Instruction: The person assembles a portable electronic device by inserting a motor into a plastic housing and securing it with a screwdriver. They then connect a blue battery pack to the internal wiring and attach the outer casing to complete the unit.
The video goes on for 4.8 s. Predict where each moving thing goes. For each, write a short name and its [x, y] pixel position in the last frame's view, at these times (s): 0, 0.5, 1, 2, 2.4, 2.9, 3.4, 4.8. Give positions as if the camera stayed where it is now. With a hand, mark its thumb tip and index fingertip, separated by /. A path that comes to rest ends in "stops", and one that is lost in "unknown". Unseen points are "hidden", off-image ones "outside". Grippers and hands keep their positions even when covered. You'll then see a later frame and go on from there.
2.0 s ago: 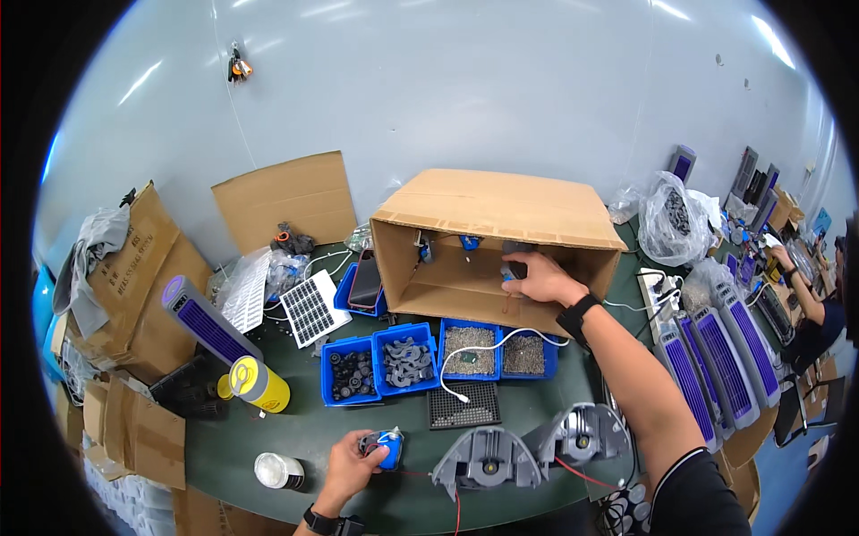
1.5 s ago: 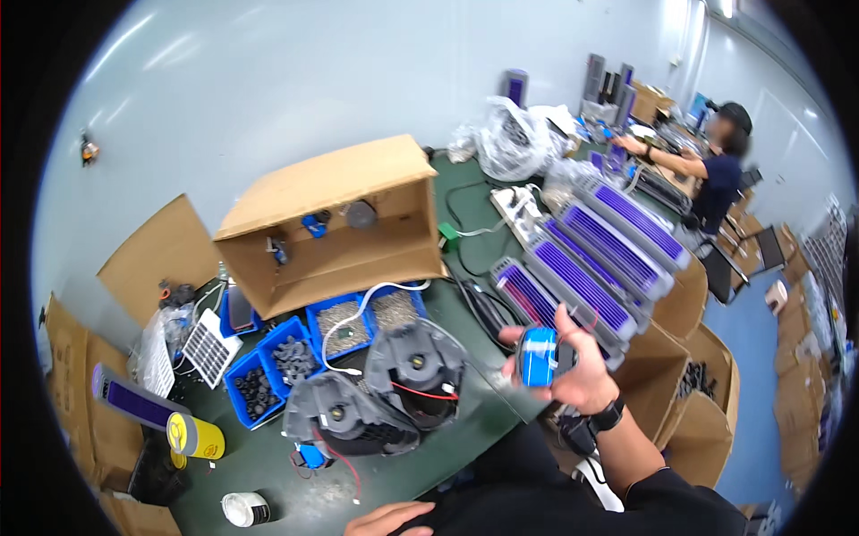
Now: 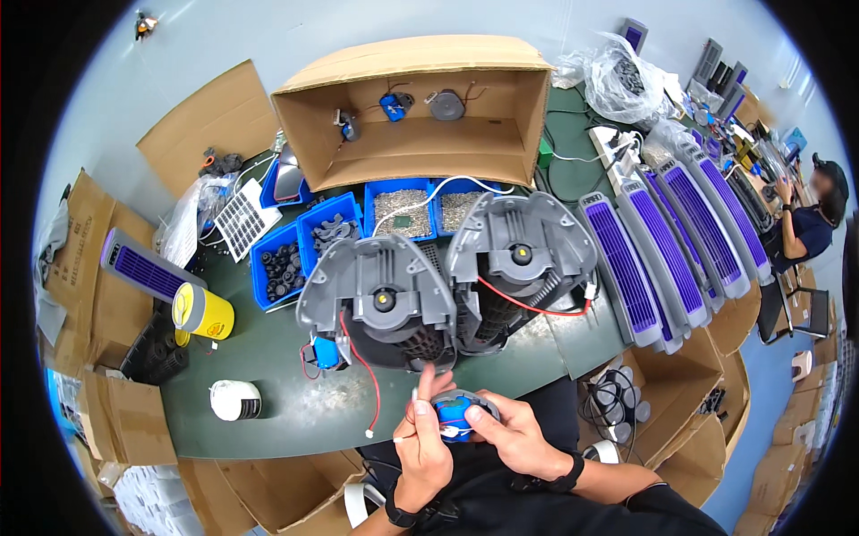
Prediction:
grey cap with blue battery pack: [460, 415] [443, 428] [415, 409] [400, 421] [405, 426] [409, 427] [416, 427] [389, 422]
left hand: [416, 400]/[435, 370] [408, 398]/[459, 389] [406, 409]/[408, 378] [357, 403]/[402, 384] [367, 415]/[403, 385] [369, 417]/[402, 385] [390, 419]/[415, 389] [352, 397]/[399, 386]
right hand: [469, 412]/[452, 411] [470, 394]/[429, 405] [434, 420]/[441, 410] [432, 430]/[431, 420] [432, 420]/[435, 411] [428, 428]/[431, 420] [434, 441]/[437, 388] [415, 416]/[415, 409]

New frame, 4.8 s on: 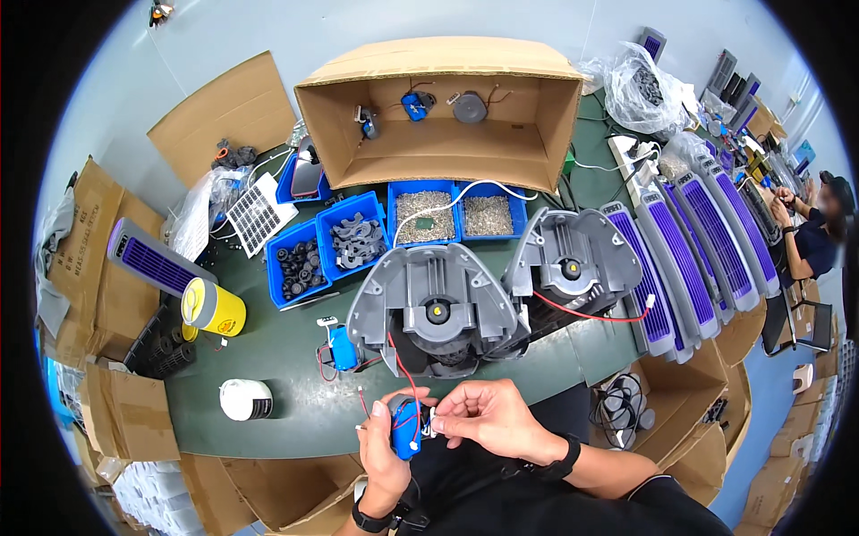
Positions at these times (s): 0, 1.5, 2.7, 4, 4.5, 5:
grey cap with blue battery pack: [408, 426] [402, 430] [434, 246] [429, 264] [424, 282] [425, 285]
grey tower fan housing: [566, 272] [566, 272] [553, 301] [551, 309] [535, 315] [538, 316]
left hand: [373, 402]/[419, 390] [370, 396]/[420, 401] [654, 288]/[605, 174] [552, 315]/[574, 206] [528, 327]/[559, 221] [529, 334]/[555, 220]
right hand: [435, 421]/[435, 413] [452, 415]/[452, 412] [572, 360]/[591, 349] [569, 353]/[577, 363] [559, 359]/[569, 368] [550, 362]/[570, 372]

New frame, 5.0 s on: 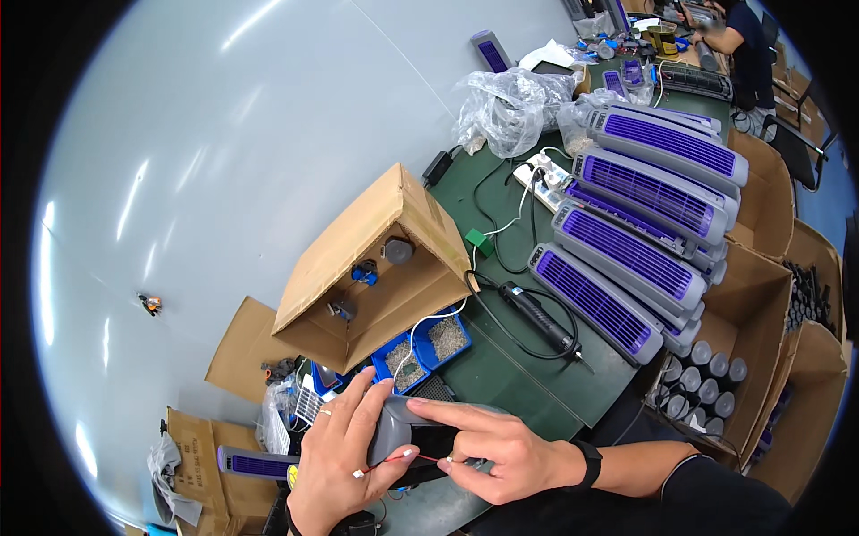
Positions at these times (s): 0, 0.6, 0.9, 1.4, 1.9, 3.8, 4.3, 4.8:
grey cap with blue battery pack: hidden hidden hidden hidden hidden [407, 501] [436, 530] [449, 534]
grey cap with blue battery pack: [389, 431] [423, 426] [424, 453] [429, 424] hidden [389, 372] stops
grey tower fan housing: [440, 431] [454, 433] [481, 452] [484, 443] [473, 428] [447, 387] stops
left hand: [417, 453]/[384, 387] [467, 447]/[393, 381] [477, 493]/[426, 394] [468, 454]/[446, 398] [423, 412]/[431, 398] [420, 489]/[403, 476] [436, 534]/[428, 510] [435, 517]/[439, 498]
right hand: [444, 464]/[468, 465] [441, 471]/[435, 376] [493, 473]/[431, 433] [479, 475]/[443, 419] [486, 471]/[456, 389] [496, 511]/[487, 493] [463, 533]/[460, 518] outside/[475, 525]

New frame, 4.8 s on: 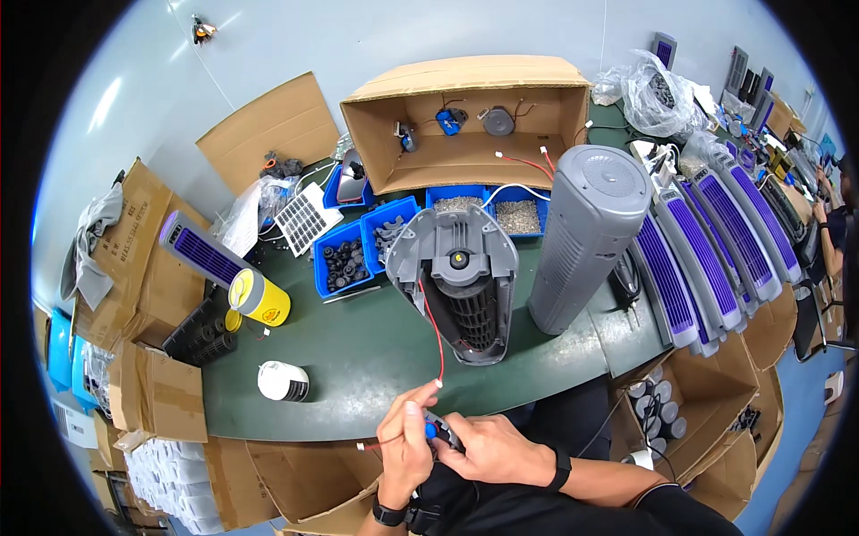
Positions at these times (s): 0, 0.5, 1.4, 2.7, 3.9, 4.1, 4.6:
grey cap with blue battery pack: [438, 431] [430, 435] [444, 435] [429, 434] [420, 427] [423, 432] [427, 429]
left hand: [421, 404]/[431, 381] [386, 404]/[411, 370] [401, 420]/[423, 386] [382, 410]/[428, 408] [388, 403]/[431, 397] [394, 413]/[436, 399] [394, 413]/[434, 394]
right hand: [437, 445]/[453, 432] [436, 446]/[431, 430] [443, 445]/[430, 430] [440, 445]/[431, 398] [450, 437]/[447, 430] [447, 431]/[460, 432] [441, 419]/[457, 425]

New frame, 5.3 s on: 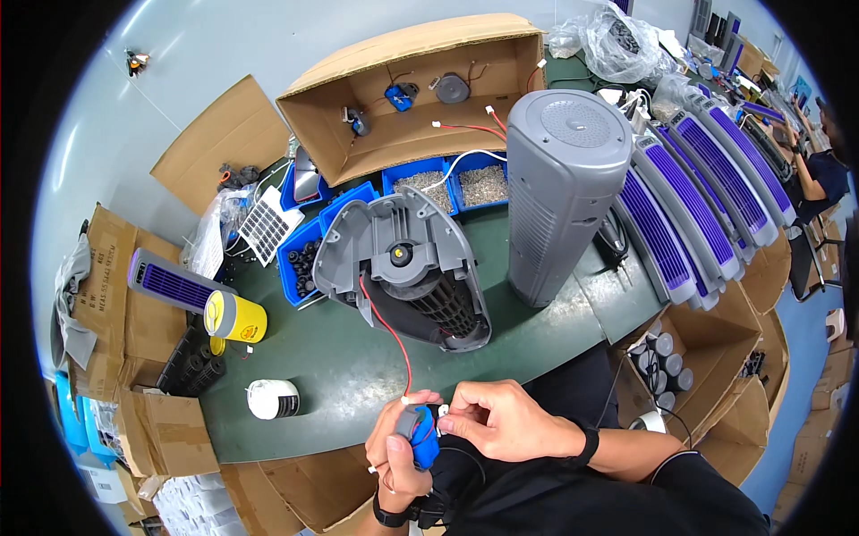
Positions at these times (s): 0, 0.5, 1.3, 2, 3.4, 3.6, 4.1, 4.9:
grey cap with blue battery pack: [419, 437] [415, 430] [414, 427] [418, 452] [348, 420] [341, 421] [365, 443] [232, 388]
grey tower fan housing: [407, 269] [407, 269] [407, 269] [407, 269] [407, 269] [407, 269] [407, 269] [428, 262]
left hand: [397, 431]/[422, 395] [383, 419]/[419, 390] [375, 404]/[421, 389] [404, 465]/[411, 411] [301, 384]/[371, 385] [291, 377]/[361, 375] [344, 449]/[357, 388] [159, 317]/[271, 313]
right hand: [440, 425]/[460, 422] [438, 418]/[458, 424] [438, 426]/[454, 419] [437, 446]/[449, 451] [436, 423]/[449, 418] [401, 435]/[414, 426] [386, 427]/[397, 437] [422, 333]/[495, 222]

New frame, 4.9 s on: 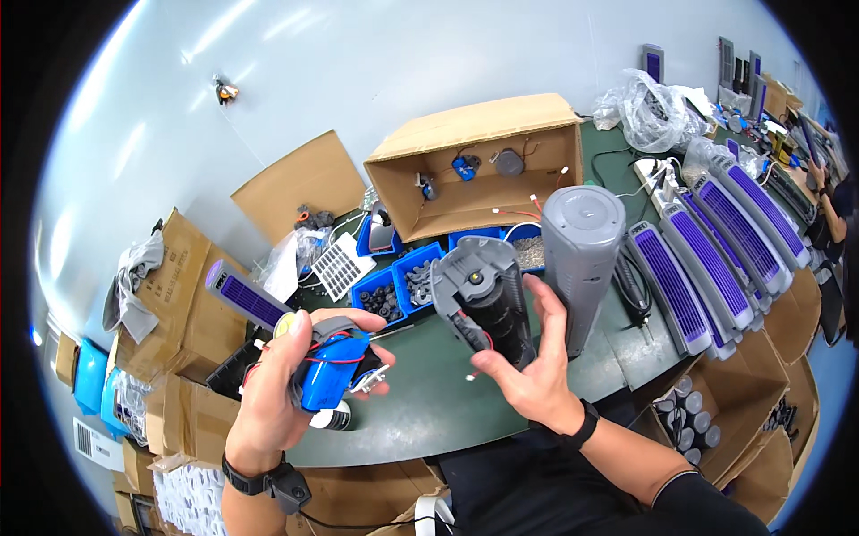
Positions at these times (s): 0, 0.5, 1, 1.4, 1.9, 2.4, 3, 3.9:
grey cap with blue battery pack: [336, 366] [407, 258] [431, 286] [428, 295] [454, 313] [437, 322] [463, 350] hidden
grey tower fan housing: [486, 303] [478, 304] [463, 343] [465, 343] [477, 353] [469, 356] [481, 372] [498, 385]
left hand: [294, 305]/[372, 323] [389, 239]/[416, 234] [453, 287]/[451, 251] [454, 302]/[444, 261] [488, 332]/[471, 264] [463, 342]/[455, 275] [485, 368]/[475, 294] [494, 310]/[473, 322]
right hand: [474, 360]/[536, 281] [469, 364]/[526, 288] [454, 389]/[506, 312] [455, 390]/[509, 313] [455, 389]/[509, 310] [453, 395]/[497, 316] [452, 402]/[508, 331] [500, 425]/[482, 390]

